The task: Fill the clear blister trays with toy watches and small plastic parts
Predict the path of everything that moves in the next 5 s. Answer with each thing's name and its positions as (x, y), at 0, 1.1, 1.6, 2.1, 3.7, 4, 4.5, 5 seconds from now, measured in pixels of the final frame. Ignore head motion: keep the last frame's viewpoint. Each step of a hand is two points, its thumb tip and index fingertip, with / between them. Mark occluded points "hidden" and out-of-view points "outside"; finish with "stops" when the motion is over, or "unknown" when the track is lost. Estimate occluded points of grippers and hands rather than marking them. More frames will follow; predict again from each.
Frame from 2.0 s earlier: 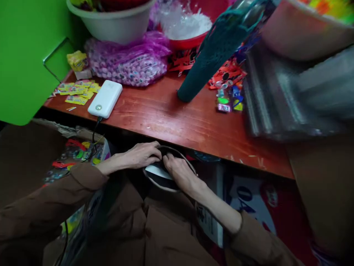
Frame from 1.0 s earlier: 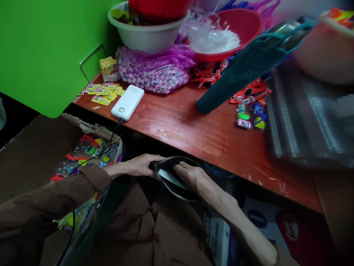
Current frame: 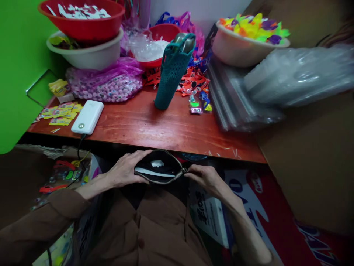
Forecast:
left hand: (149, 182)/(153, 151) (148, 186)/(149, 180) (142, 188)/(146, 177) (143, 189)/(146, 179) (141, 180)/(143, 181) (141, 182)/(141, 182) (141, 182)/(141, 182) (144, 177)/(142, 178)

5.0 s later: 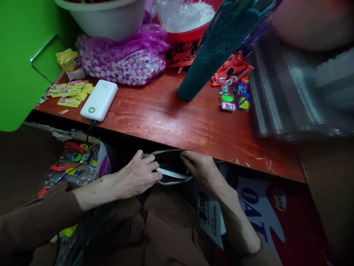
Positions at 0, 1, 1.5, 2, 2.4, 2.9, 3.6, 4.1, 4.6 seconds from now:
patterned beige zip pouch: (171, 167) (182, 167) (175, 162) (173, 162) (176, 163) (174, 165) (168, 166) (177, 175) (159, 169)
left hand: (156, 177)/(154, 179) (172, 179)/(173, 174) (202, 179)/(203, 176) (201, 177)/(200, 175) (201, 175)/(200, 174) (206, 183)/(204, 179) (201, 184)/(199, 183) (147, 159)/(153, 161) (145, 153)/(147, 155)
right hand: (183, 158)/(179, 162) (204, 180)/(200, 174) (210, 178)/(203, 174) (198, 180)/(201, 175) (214, 183)/(210, 184) (212, 186)/(205, 185) (202, 182)/(197, 180) (205, 181)/(201, 181) (173, 177)/(171, 162)

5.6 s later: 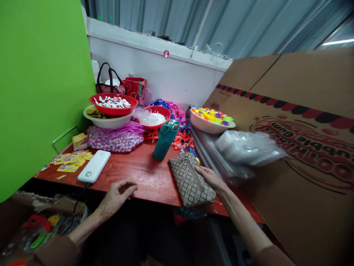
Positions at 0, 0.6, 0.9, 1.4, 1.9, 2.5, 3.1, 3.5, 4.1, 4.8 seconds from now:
patterned beige zip pouch: (191, 180) (175, 186) (146, 154) (136, 145) stops
steel thermos flask: (165, 141) (165, 141) (165, 141) (165, 141) (164, 142) (162, 156) stops
teal mesh bottle sleeve: (165, 142) (165, 142) (165, 142) (165, 142) (163, 143) (159, 158) (159, 161) (160, 160) (157, 161) (157, 167)
steel thermos cup lid: (173, 126) (173, 126) (173, 126) (172, 126) (171, 127) (168, 141) stops
left hand: (137, 186)/(136, 187) (132, 182)/(133, 180) (139, 181)/(134, 161) (131, 154)/(127, 146) (146, 166)/(137, 151) (167, 161)/(156, 138) (163, 149)/(161, 139) (166, 163)/(157, 136) (160, 171)/(156, 148) (156, 170)/(155, 171)
right hand: (192, 167)/(191, 169) (170, 166)/(171, 172) (147, 144)/(145, 145) (159, 119)/(161, 113) (163, 134)/(167, 125) (162, 155)/(174, 131) (176, 149)/(175, 142) (170, 158)/(176, 139) (161, 168)/(162, 156) (166, 165)/(163, 166)

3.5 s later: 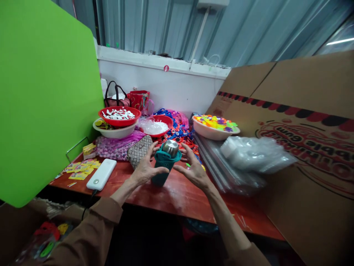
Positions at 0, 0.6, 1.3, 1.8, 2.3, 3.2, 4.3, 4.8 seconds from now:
steel thermos flask: (164, 166) (162, 166) (164, 166) (166, 166) (168, 222) (151, 248) (144, 242) (147, 253)
teal mesh bottle sleeve: (163, 168) (161, 169) (161, 175) (162, 177) (159, 245) (143, 252) (135, 262) outside
steel thermos cup lid: (171, 148) (169, 149) (170, 148) (173, 149) (182, 189) (174, 245) (175, 198) (176, 197)
white thermos stopper: hidden hidden hidden hidden hidden hidden (163, 222) (173, 242)
left hand: (168, 170)/(160, 145) (163, 179)/(159, 156) (160, 178)/(159, 178) (176, 170)/(167, 155) (180, 234)/(177, 202) outside/(166, 237) (155, 261)/(155, 223) outside/(164, 240)
right hand: (173, 165)/(178, 147) (165, 176)/(165, 164) (169, 173)/(166, 174) (173, 173)/(173, 173) (208, 193)/(194, 182) (183, 260)/(167, 234) (181, 210)/(182, 189) (169, 250)/(168, 234)

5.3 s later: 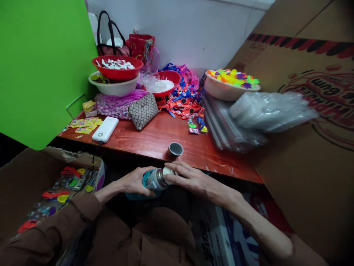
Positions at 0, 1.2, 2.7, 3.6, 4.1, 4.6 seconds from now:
steel thermos flask: (147, 183) (153, 160) (152, 152) (151, 151) (150, 152) (152, 157)
teal mesh bottle sleeve: (138, 192) (141, 169) (137, 157) (136, 156) (136, 159) (141, 167)
white thermos stopper: (169, 175) (163, 200) (162, 198) (161, 198) (161, 198) (165, 196)
left hand: (154, 197)/(162, 174) (164, 165)/(162, 156) (164, 158)/(161, 151) (164, 157)/(161, 149) (164, 158)/(160, 150) (161, 162)/(159, 151)
right hand: (180, 181)/(163, 176) (165, 208)/(161, 192) (164, 206)/(160, 191) (163, 206)/(159, 192) (163, 206)/(159, 192) (167, 203)/(163, 190)

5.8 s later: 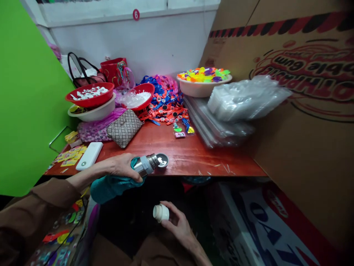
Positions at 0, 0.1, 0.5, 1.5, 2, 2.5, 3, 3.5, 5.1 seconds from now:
steel thermos flask: (128, 174) (129, 173) (130, 172) (139, 203) (135, 210) (138, 218) (120, 185) (126, 139) (131, 141)
teal mesh bottle sleeve: (113, 187) (113, 185) (114, 183) (126, 218) (126, 225) (129, 233) (116, 202) (127, 151) (129, 148)
white thermos stopper: (161, 213) (160, 214) (160, 213) (168, 181) (156, 189) (157, 198) (127, 159) (123, 120) (133, 124)
left hand: (142, 181)/(142, 169) (143, 180)/(143, 169) (143, 178)/(143, 167) (142, 218)/(152, 193) (146, 221)/(152, 195) (151, 229)/(154, 204) (127, 191)/(127, 167) (131, 143)/(124, 129) (140, 157)/(132, 138)
right hand: (162, 221)/(159, 204) (161, 223)/(159, 205) (162, 222)/(159, 205) (170, 192)/(167, 170) (151, 196)/(152, 184) (149, 190)/(156, 195) (165, 182)/(164, 180) (150, 160)/(150, 159) (126, 144)/(128, 116)

